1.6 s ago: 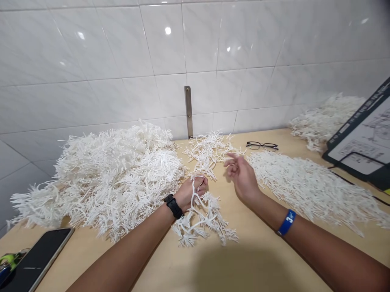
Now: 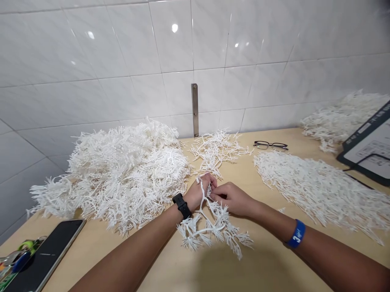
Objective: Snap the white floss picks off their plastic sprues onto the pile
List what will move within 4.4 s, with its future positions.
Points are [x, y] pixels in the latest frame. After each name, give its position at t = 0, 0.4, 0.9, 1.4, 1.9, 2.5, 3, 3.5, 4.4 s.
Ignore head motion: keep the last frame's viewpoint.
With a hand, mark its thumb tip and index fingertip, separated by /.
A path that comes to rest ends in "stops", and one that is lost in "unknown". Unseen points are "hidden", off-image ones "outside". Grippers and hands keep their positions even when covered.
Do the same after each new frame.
white branching plastic sprue: [211, 222] [205, 218] [210, 221] [212, 222] [212, 222] [214, 223] [216, 224] [217, 224] [218, 211]
left hand: [210, 171]/[216, 187] [208, 168]/[206, 185] [217, 176]/[224, 181] [218, 177]/[224, 182] [220, 180]/[226, 184] [219, 174]/[227, 185] [218, 177]/[221, 190] [216, 181]/[215, 191] [209, 170]/[216, 178]
right hand: [211, 196]/[222, 205] [209, 196]/[221, 205] [214, 183]/[220, 195] [212, 181]/[219, 197] [215, 177]/[223, 197] [216, 180]/[218, 201] [215, 180]/[219, 202] [215, 181]/[223, 203] [261, 151]/[241, 151]

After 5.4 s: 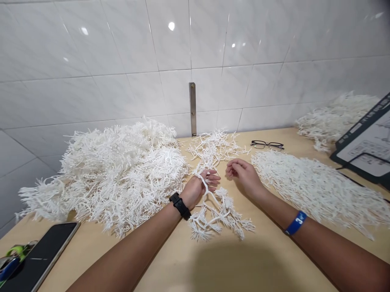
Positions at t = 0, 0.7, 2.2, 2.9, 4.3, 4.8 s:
white branching plastic sprue: [216, 212] [216, 217] [208, 213] [206, 212] [220, 217] [222, 216]
left hand: [209, 168]/[217, 173] [214, 171]/[221, 174] [213, 173]/[209, 179] [210, 169]/[206, 181] [218, 181]/[219, 186] [218, 183]/[215, 187]
right hand: [231, 165]/[229, 167] [214, 180]/[219, 192] [210, 189]/[218, 197] [212, 193]/[222, 201] [220, 182]/[225, 190] [257, 159]/[266, 169]

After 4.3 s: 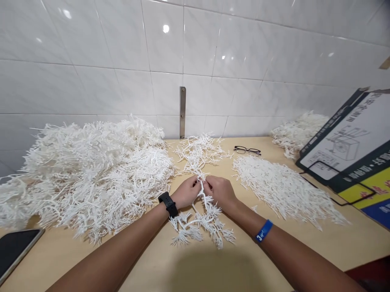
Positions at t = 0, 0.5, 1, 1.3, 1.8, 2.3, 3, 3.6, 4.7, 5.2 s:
white branching plastic sprue: [203, 217] [204, 215] [201, 214] [202, 219] [202, 219] [201, 224] [199, 223] [198, 216] [199, 218] [200, 222]
left hand: [203, 182]/[203, 187] [203, 184]/[200, 188] [203, 182]/[199, 185] [206, 187]/[202, 187] [206, 185]/[201, 187] [204, 190]/[204, 194] [203, 187]/[200, 190] [203, 181]/[200, 185] [204, 178]/[204, 176] [204, 183]/[200, 189]
right hand: [204, 183]/[208, 191] [238, 162]/[245, 172] [235, 162]/[236, 170] [201, 193]/[205, 197] [203, 191]/[200, 189] [204, 195]/[211, 201] [209, 194]/[216, 199] [224, 170]/[233, 181] [200, 191]/[202, 196] [201, 190]/[209, 198]

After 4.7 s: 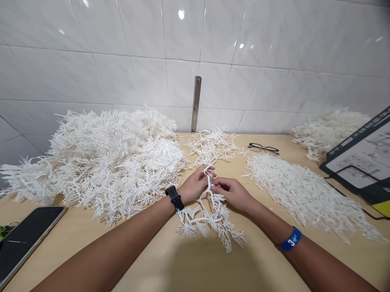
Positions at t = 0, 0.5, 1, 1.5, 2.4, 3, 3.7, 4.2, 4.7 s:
white branching plastic sprue: [209, 214] [210, 218] [196, 212] [203, 211] [201, 212] [202, 218] [194, 211] [203, 206] [204, 206]
left hand: [217, 174]/[216, 172] [217, 179]/[211, 185] [208, 168]/[204, 178] [210, 169]/[207, 178] [209, 169]/[204, 178] [218, 178]/[210, 185] [208, 166]/[201, 178] [208, 166]/[205, 178] [209, 167]/[206, 179]
right hand: [212, 188]/[213, 192] [212, 186]/[220, 195] [212, 188]/[221, 197] [243, 163]/[236, 171] [245, 165]/[237, 176] [209, 191]/[214, 196] [214, 187]/[225, 196] [231, 168]/[226, 170] [235, 167]/[235, 166]

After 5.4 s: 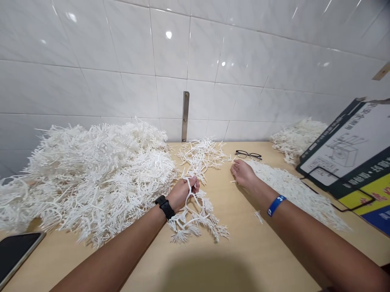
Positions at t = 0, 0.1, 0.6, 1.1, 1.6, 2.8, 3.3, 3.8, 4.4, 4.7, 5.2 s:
white branching plastic sprue: [197, 217] [198, 217] [197, 217] [198, 217] [195, 228] [205, 195] [209, 195] [210, 198] [208, 205] [207, 209] [204, 215]
left hand: [200, 176]/[198, 188] [200, 176]/[198, 188] [201, 176]/[200, 189] [201, 177]/[201, 185] [200, 180]/[199, 173] [204, 184]/[202, 185] [206, 183]/[206, 180] [206, 183]/[205, 183] [209, 187]/[208, 187] [210, 196]/[209, 186] [204, 196]/[204, 200]

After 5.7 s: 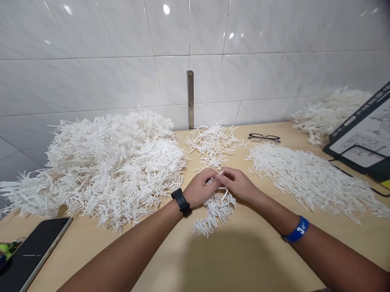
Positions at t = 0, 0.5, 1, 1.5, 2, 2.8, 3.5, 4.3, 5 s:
white branching plastic sprue: [216, 206] [215, 206] [221, 202] [211, 203] [213, 204] [214, 207] [218, 214] [216, 213] [215, 209]
left hand: [222, 179]/[221, 185] [222, 179]/[225, 188] [219, 175]/[215, 187] [214, 169]/[216, 179] [215, 170]/[220, 174] [219, 175]/[214, 183] [223, 182]/[215, 190] [220, 181]/[214, 190] [219, 176]/[215, 181]
right hand: [216, 175]/[222, 184] [220, 172]/[226, 187] [242, 152]/[243, 168] [272, 147]/[260, 148] [216, 178]/[218, 178] [218, 178]/[225, 187] [217, 184]/[227, 194] [225, 172]/[232, 183] [239, 155]/[230, 164]

